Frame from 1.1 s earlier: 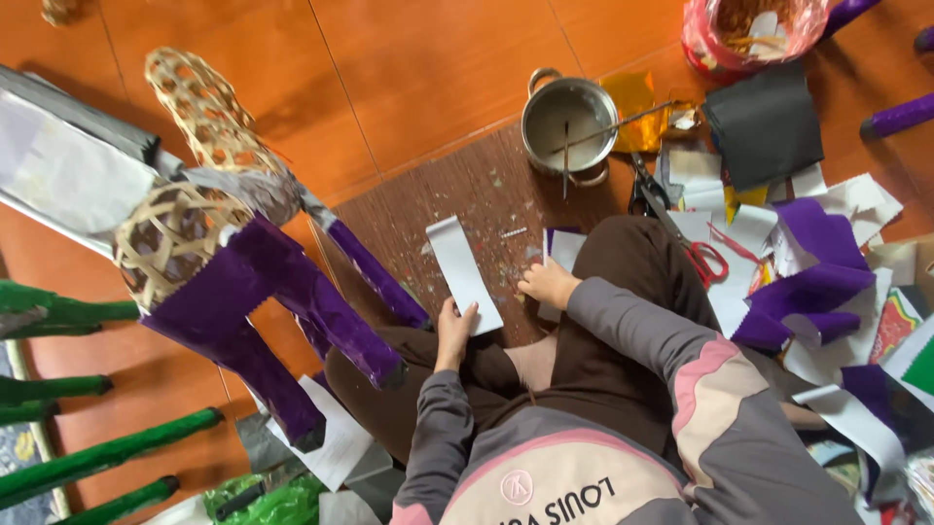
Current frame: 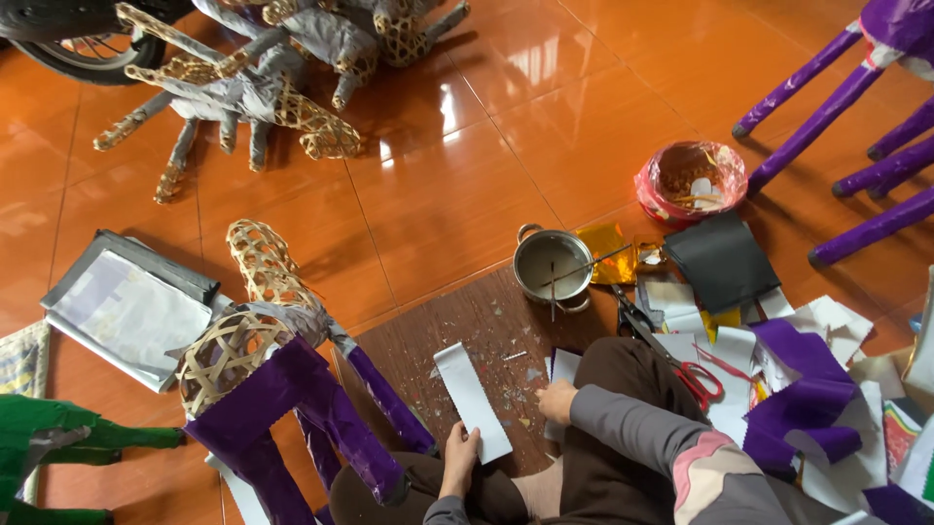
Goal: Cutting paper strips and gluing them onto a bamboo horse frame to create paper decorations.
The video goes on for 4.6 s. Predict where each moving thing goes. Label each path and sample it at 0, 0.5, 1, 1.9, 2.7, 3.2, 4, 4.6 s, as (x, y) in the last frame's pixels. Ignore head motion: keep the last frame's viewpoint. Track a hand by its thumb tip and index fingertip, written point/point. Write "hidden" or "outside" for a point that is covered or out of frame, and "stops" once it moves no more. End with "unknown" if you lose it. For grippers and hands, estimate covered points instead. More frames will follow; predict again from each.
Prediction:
white paper strip with purple reverse: (471, 401) (470, 405) (471, 394) (485, 389) (482, 388) (481, 390) (471, 367) (451, 351)
thin wooden glue stick: (553, 289) (553, 289) (553, 289) (554, 312) (482, 388) (473, 350) (501, 419) hidden
small stack of white and purple paper pieces: (563, 379) (562, 341) (565, 326) stops
left hand: (479, 423)/(473, 415) (482, 428)/(467, 417) (480, 426)/(462, 410) (485, 419)/(478, 411) (490, 422)/(486, 411) (489, 424)/(484, 412) (457, 370)/(464, 358) (433, 360)/(437, 346)
right hand: (556, 412)/(553, 411) (540, 332)/(538, 326) (531, 332)/(522, 318) (571, 333)/(561, 329) (521, 390)/(511, 381) (515, 368)/(509, 361) (557, 440)/(540, 419) (569, 424)/(554, 409)

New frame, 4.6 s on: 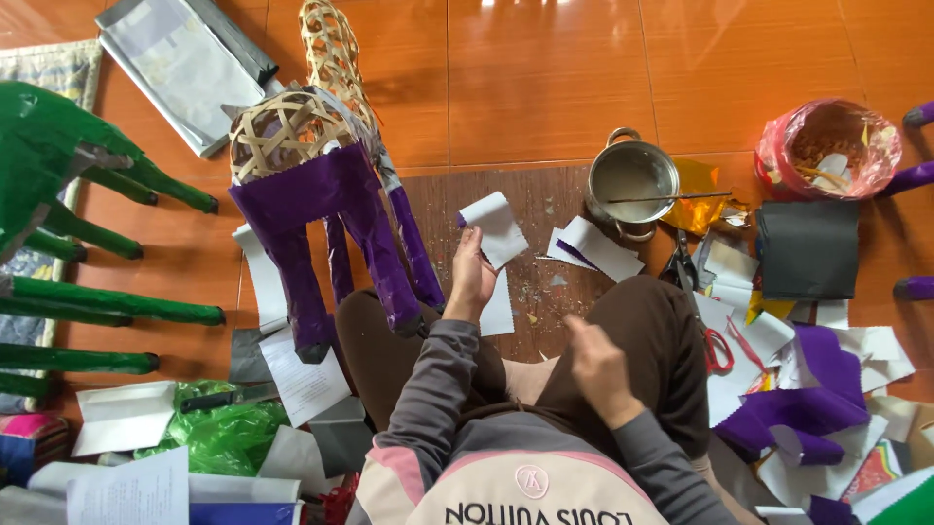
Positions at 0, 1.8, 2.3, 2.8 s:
white paper strip with purple reverse: (495, 227) (532, 291) (528, 290) (516, 317)
left hand: (475, 229)/(483, 218) (505, 284)/(521, 273) (501, 286)/(518, 270) (500, 327)/(485, 282)
right hand: (584, 332)/(577, 315) outside (566, 349)/(573, 316) (553, 303)/(549, 301)

